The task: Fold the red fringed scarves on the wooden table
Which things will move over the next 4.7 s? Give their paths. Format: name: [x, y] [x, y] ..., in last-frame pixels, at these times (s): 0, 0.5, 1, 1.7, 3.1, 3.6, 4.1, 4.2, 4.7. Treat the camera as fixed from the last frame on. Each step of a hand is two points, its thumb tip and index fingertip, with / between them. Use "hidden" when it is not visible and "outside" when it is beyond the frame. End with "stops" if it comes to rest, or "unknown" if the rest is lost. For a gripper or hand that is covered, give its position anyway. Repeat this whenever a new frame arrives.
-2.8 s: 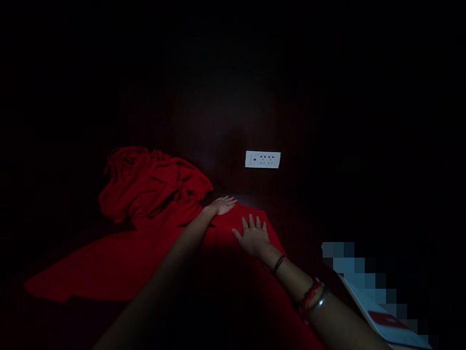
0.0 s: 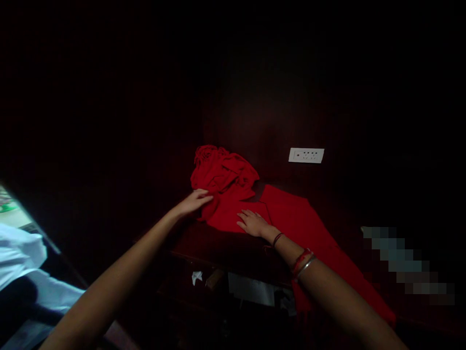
red fringed scarf: [268, 214] [268, 215] [268, 219] [288, 233] [287, 230] [290, 233] [290, 235] [290, 235] [296, 238]
left hand: [209, 195]/[208, 197] [206, 206]/[206, 201] [225, 174]/[231, 170] [285, 200]/[282, 193] [257, 196]/[264, 183] [273, 210]/[277, 198] [275, 214]/[274, 201] [275, 214]/[274, 202] [293, 244]/[296, 221]
right hand: [238, 222]/[238, 214] [239, 214]/[239, 202] [284, 202]/[286, 197] [301, 210]/[300, 201] [300, 220]/[305, 206] [310, 219]/[313, 205] [313, 224]/[309, 204] [313, 224]/[310, 205] [322, 249]/[320, 233]

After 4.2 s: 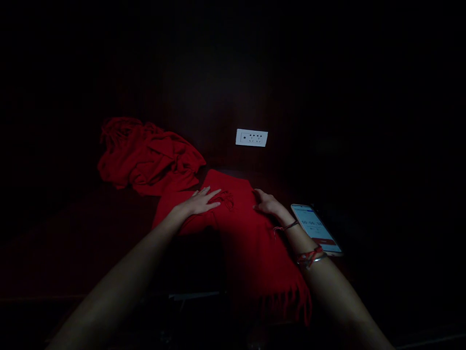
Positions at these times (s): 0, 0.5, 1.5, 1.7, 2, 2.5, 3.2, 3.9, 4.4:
red fringed scarf: [234, 222] [239, 225] [238, 226] [240, 226] [239, 229] [234, 225] [227, 221] [228, 229] [200, 237]
left hand: [219, 203]/[219, 189] [234, 233]/[240, 208] [238, 237]/[241, 210] [236, 239]/[239, 212] [238, 232]/[241, 205] [229, 235]/[239, 203] [200, 189]/[207, 177] [222, 219]/[217, 207] [173, 235]/[168, 232]
right hand: [256, 208]/[254, 189] [260, 233]/[260, 216] [263, 243]/[265, 224] [268, 245]/[272, 226] [254, 230]/[258, 212] [249, 217]/[253, 200] [233, 207]/[234, 197] [245, 231]/[237, 217] [212, 223]/[214, 205]

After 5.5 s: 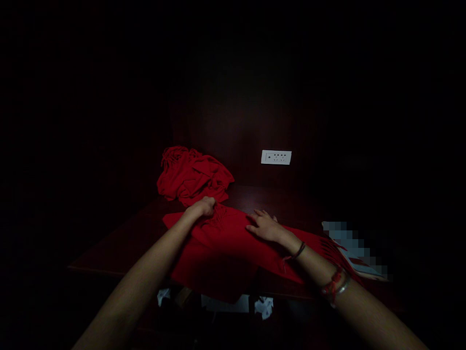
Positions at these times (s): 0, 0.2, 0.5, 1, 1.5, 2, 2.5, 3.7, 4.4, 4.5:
red fringed scarf: [233, 241] [232, 242] [232, 235] [233, 233] [233, 234] [229, 236] [228, 235] [231, 233] stops
left hand: [211, 214]/[217, 205] [212, 202]/[218, 197] [209, 207]/[210, 204] [205, 212]/[208, 211] [204, 214]/[209, 214] [200, 211]/[204, 207] [200, 211]/[206, 212] [205, 220]/[215, 208] [222, 211]/[221, 210] [221, 212]/[221, 210]
right hand: [246, 227]/[247, 215] [238, 226]/[240, 215] [237, 219]/[234, 210] [245, 222]/[243, 213] [238, 223]/[234, 216] [222, 216]/[219, 217] [224, 214]/[221, 215] [228, 209]/[224, 207] stops

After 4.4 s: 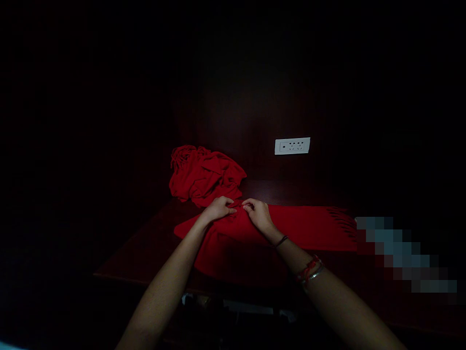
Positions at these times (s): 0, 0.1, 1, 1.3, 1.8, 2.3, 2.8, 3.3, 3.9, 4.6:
red fringed scarf: [249, 233] [249, 233] [251, 233] [253, 232] [252, 232] [253, 229] [252, 228] [264, 227] [267, 228] [260, 229]
left hand: [237, 212]/[236, 211] [236, 212]/[235, 210] [236, 214]/[231, 194] [241, 213]/[230, 190] [238, 221]/[229, 195] [240, 211]/[228, 191] [234, 195]/[223, 188] [244, 211]/[237, 195] [241, 211]/[241, 197] [235, 210]/[233, 189]
right hand: [245, 207]/[240, 206] [245, 206]/[240, 205] [246, 204]/[241, 204] [247, 204]/[242, 204] [246, 203]/[241, 203] [245, 204]/[240, 205] [249, 200]/[243, 197] [298, 219]/[294, 221] [285, 200]/[282, 197] [257, 217]/[252, 216]

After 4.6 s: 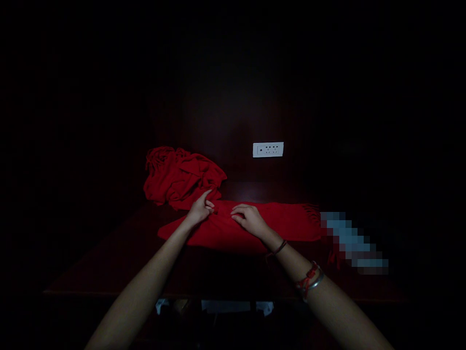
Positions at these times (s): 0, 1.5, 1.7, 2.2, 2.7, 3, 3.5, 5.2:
red fringed scarf: [237, 227] [231, 225] [239, 225] [239, 224] [244, 226] [247, 229] [250, 230] [240, 224]
left hand: [213, 210]/[212, 190] [206, 201]/[194, 190] [221, 202]/[211, 189] [223, 209]/[218, 196] [241, 201]/[244, 201] [257, 210]/[248, 209] [254, 220]/[252, 213] [229, 201]/[225, 205]
right hand: [233, 216]/[229, 216] [225, 201]/[225, 203] [259, 194]/[255, 195] [254, 209]/[254, 215] [254, 212]/[254, 218] [258, 213]/[259, 215] [268, 213]/[264, 214] [251, 205]/[250, 205]

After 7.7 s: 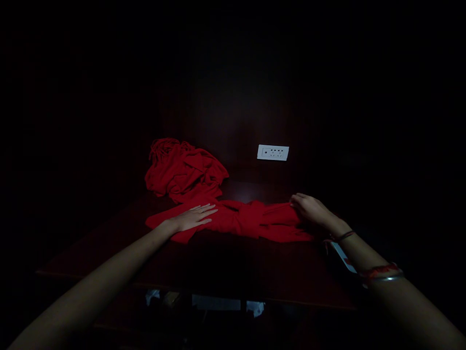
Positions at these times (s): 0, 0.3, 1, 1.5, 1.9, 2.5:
red fringed scarf: [240, 220] [242, 221] [242, 220] [265, 226] [267, 237] [253, 246]
left hand: [210, 220]/[217, 210] [210, 219]/[216, 210] [211, 224]/[219, 213] [237, 216]/[245, 209] [240, 194]/[241, 189] [236, 209]/[237, 203]
right hand: [290, 206]/[288, 207] [277, 211]/[273, 207] [240, 210]/[237, 204] [278, 229]/[278, 222] [277, 225]/[276, 220] [244, 208]/[246, 202]

